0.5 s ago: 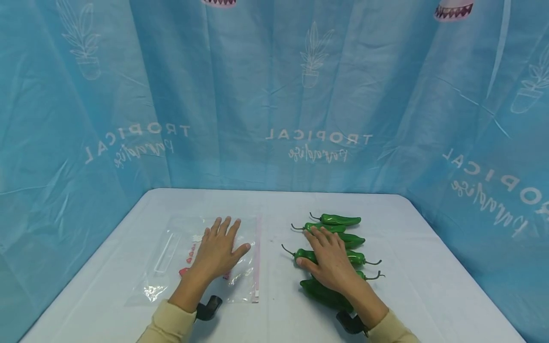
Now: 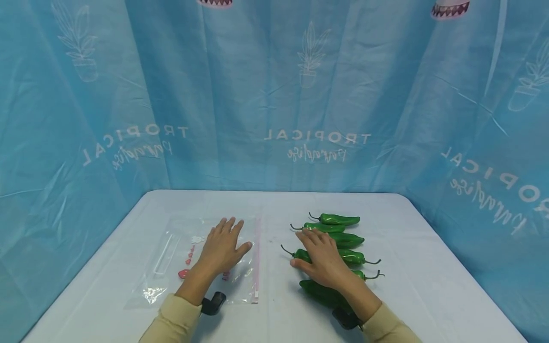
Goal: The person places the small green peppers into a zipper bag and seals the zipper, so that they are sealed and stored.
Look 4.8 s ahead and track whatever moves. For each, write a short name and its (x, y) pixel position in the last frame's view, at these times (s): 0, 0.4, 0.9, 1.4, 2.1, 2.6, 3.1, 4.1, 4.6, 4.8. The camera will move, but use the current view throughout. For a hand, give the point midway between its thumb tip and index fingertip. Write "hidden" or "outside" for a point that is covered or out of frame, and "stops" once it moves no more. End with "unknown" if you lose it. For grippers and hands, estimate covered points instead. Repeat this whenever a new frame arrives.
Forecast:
left hand: (241, 232) (243, 236) (246, 238) (250, 241) (252, 243) (252, 244) (252, 244) (250, 243) stops
right hand: (288, 246) (283, 246) (279, 246) (273, 247) (267, 247) (267, 249) (267, 251) (263, 251) (257, 251) (255, 251)

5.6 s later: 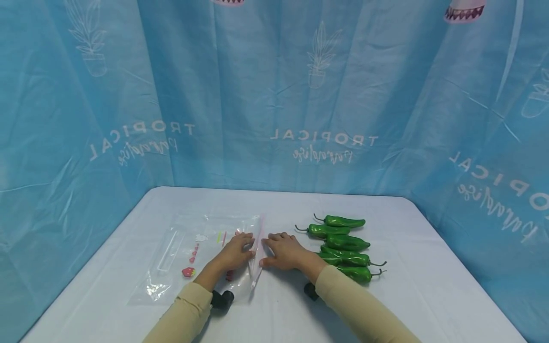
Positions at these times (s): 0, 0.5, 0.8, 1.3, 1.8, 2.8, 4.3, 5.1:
left hand: (249, 246) (249, 247) (249, 248) (249, 247) (247, 242) (237, 232) (220, 229) (225, 228)

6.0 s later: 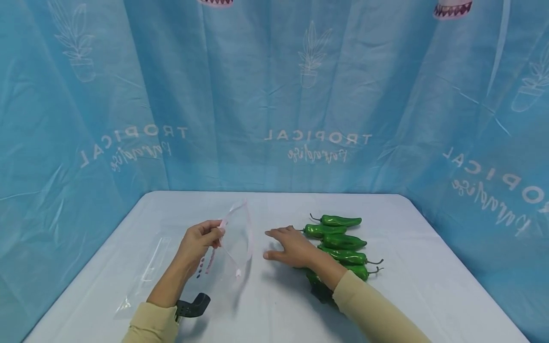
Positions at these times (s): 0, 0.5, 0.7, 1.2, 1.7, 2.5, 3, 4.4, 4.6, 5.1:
green pepper: (317, 283) (317, 283) (317, 283) (317, 283) (317, 283) (334, 292) (336, 293) (304, 252) (294, 246) (281, 235)
right hand: (259, 243) (277, 248) (286, 250) (311, 261) (325, 281) (338, 296) (338, 297) (311, 253) (301, 247) (286, 235)

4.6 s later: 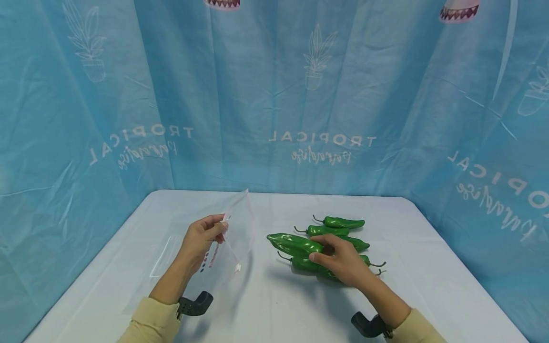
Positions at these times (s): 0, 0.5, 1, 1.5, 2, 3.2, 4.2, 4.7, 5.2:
clear zipper bag: (205, 256) (206, 256) (206, 256) (206, 256) (207, 256) (209, 254) (214, 250) (216, 248) (217, 246)
green pepper: (296, 245) (283, 234) (268, 230) (260, 229) (252, 229) (240, 230) (217, 243) stops
left hand: (222, 221) (223, 221) (223, 221) (223, 220) (223, 220) (223, 216) (221, 212) stops
right hand: (304, 247) (289, 235) (275, 230) (266, 229) (257, 226) (242, 223) (264, 226) (292, 238) (322, 254)

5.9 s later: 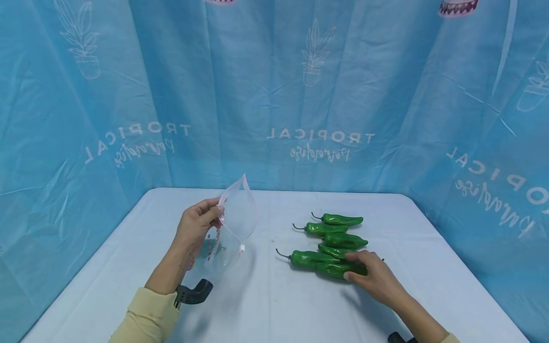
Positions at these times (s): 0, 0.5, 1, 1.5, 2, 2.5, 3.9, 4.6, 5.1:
green pepper: (340, 270) (342, 271) (345, 278) (347, 282) (344, 278) (336, 267) (301, 228) (281, 219) (268, 216)
right hand: (337, 264) (346, 269) (352, 277) (354, 283) (353, 279) (343, 265) (312, 229) (292, 219) (278, 213)

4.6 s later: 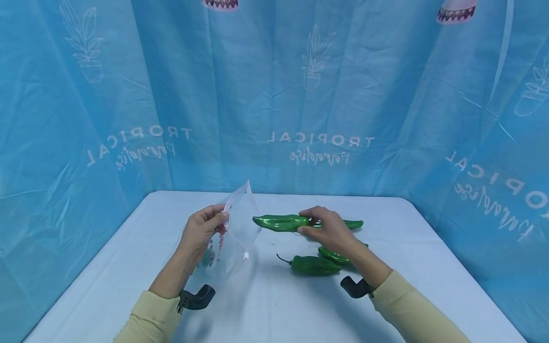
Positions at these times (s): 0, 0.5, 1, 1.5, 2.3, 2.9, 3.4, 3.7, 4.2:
green pepper: (206, 257) (206, 258) (206, 258) (205, 259) (205, 261) (202, 265) (199, 266) (197, 267) hidden
green pepper: (281, 222) (269, 219) (260, 217) (253, 217) (243, 234) (235, 242) (229, 245) (225, 248) (216, 252)
right hand: (292, 222) (278, 217) (268, 214) (259, 214) (247, 214) (256, 211) (275, 217) (286, 223) (304, 234)

